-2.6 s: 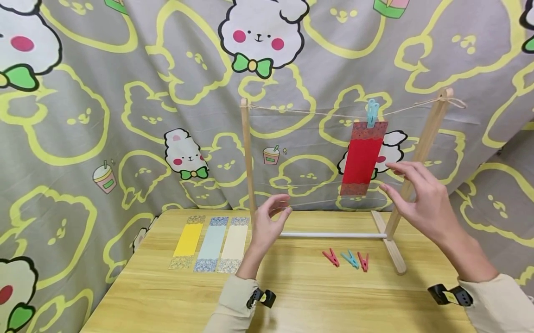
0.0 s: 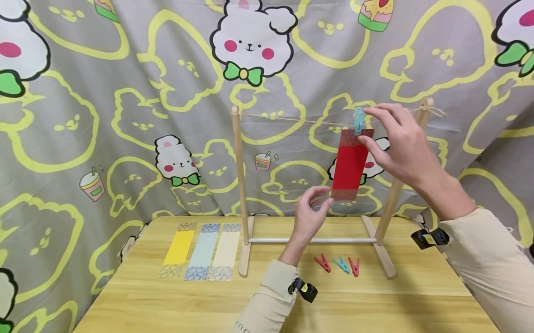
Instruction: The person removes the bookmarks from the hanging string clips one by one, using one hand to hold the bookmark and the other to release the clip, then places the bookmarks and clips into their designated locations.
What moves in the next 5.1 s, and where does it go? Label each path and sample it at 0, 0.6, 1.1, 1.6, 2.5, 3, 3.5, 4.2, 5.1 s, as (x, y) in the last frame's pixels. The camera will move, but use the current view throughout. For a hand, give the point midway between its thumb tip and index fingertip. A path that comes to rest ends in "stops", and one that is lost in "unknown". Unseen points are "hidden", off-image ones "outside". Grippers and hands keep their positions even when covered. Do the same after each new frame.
red bookmark: (350, 166) (352, 167) (354, 173) (353, 172) (353, 173) (352, 174) (346, 175) (337, 177) (325, 178)
light blue clothespin: (359, 121) (359, 121) (358, 120) (358, 120) (359, 123) (363, 119) (370, 109) (380, 107) (383, 137)
left hand: (334, 194) (342, 197) (343, 199) (341, 199) (338, 199) (338, 200) (334, 201) (324, 204) (313, 207)
right hand: (366, 125) (362, 118) (361, 111) (359, 106) (359, 111) (366, 104) (377, 94) (390, 96) (396, 129)

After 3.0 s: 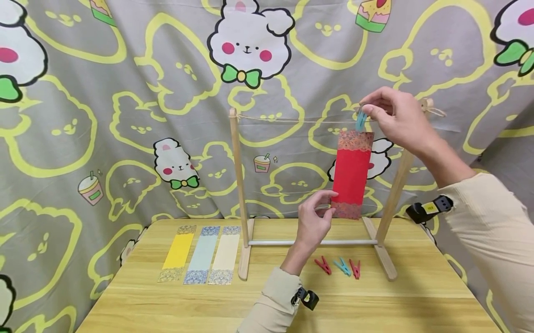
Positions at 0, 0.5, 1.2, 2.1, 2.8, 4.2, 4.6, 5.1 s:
red bookmark: (351, 176) (346, 177) (336, 179) (324, 180) (308, 181) (264, 184) (250, 186) (240, 190)
light blue clothespin: (361, 120) (368, 110) (379, 109) (383, 139) (377, 155) (377, 176) (377, 184) (373, 194)
left hand: (338, 202) (334, 203) (324, 206) (312, 209) (296, 209) (256, 214) (242, 216) (231, 221)
right hand: (365, 105) (376, 95) (388, 97) (395, 130) (392, 147) (390, 170) (390, 179) (387, 190)

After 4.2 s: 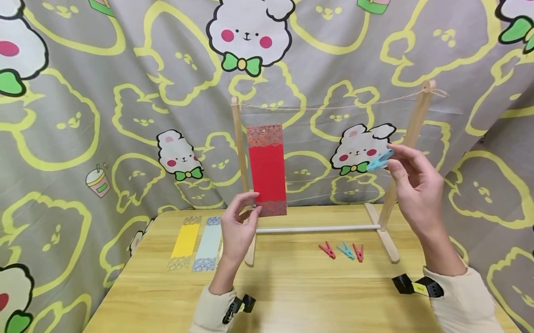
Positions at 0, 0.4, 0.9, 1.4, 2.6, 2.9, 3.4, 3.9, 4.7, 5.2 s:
red bookmark: (268, 172) (254, 174) (244, 179) (235, 183) (197, 181) (190, 180) (179, 182) (171, 183) (166, 185) (168, 187)
light blue clothespin: (380, 161) (380, 168) (376, 178) (374, 187) (364, 196) (360, 196) (356, 197) (352, 198) (343, 201) (338, 203)
left hand: (260, 202) (247, 204) (237, 209) (228, 212) (191, 211) (184, 210) (173, 210) (167, 211) (160, 212) (161, 214)
right hand: (393, 155) (393, 164) (390, 175) (387, 183) (377, 192) (373, 193) (367, 194) (363, 196) (352, 199) (347, 200)

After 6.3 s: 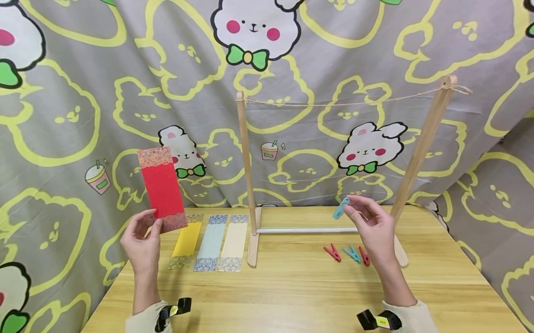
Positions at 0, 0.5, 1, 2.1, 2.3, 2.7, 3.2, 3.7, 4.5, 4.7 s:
red bookmark: (164, 190) (161, 192) (157, 194) (155, 202) (154, 203) (154, 204) (157, 206) (156, 209) (157, 215) (158, 217)
light blue clothespin: (341, 208) (338, 211) (334, 212) (332, 216) (331, 215) (330, 217) (328, 218) (326, 221) (320, 225) (320, 227)
left hand: (155, 216) (151, 217) (147, 219) (141, 227) (141, 227) (141, 229) (143, 231) (143, 232) (141, 236) (141, 237)
right hand: (350, 205) (346, 207) (343, 207) (339, 209) (338, 210) (336, 212) (334, 214) (331, 215) (325, 220) (324, 221)

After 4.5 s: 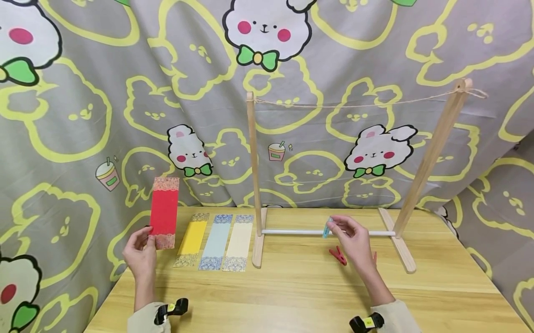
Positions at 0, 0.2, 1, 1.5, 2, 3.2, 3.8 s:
red bookmark: (164, 213) (165, 214) (163, 221) (165, 227) (163, 230) (166, 237) (167, 238)
light blue clothespin: (327, 228) (326, 229) (322, 235) (319, 242) (315, 249) (310, 254) (309, 256)
left hand: (148, 234) (148, 235) (146, 241) (147, 246) (145, 250) (146, 254) (150, 253)
right hand: (332, 222) (330, 224) (326, 229) (323, 234) (318, 240) (309, 247) (306, 249)

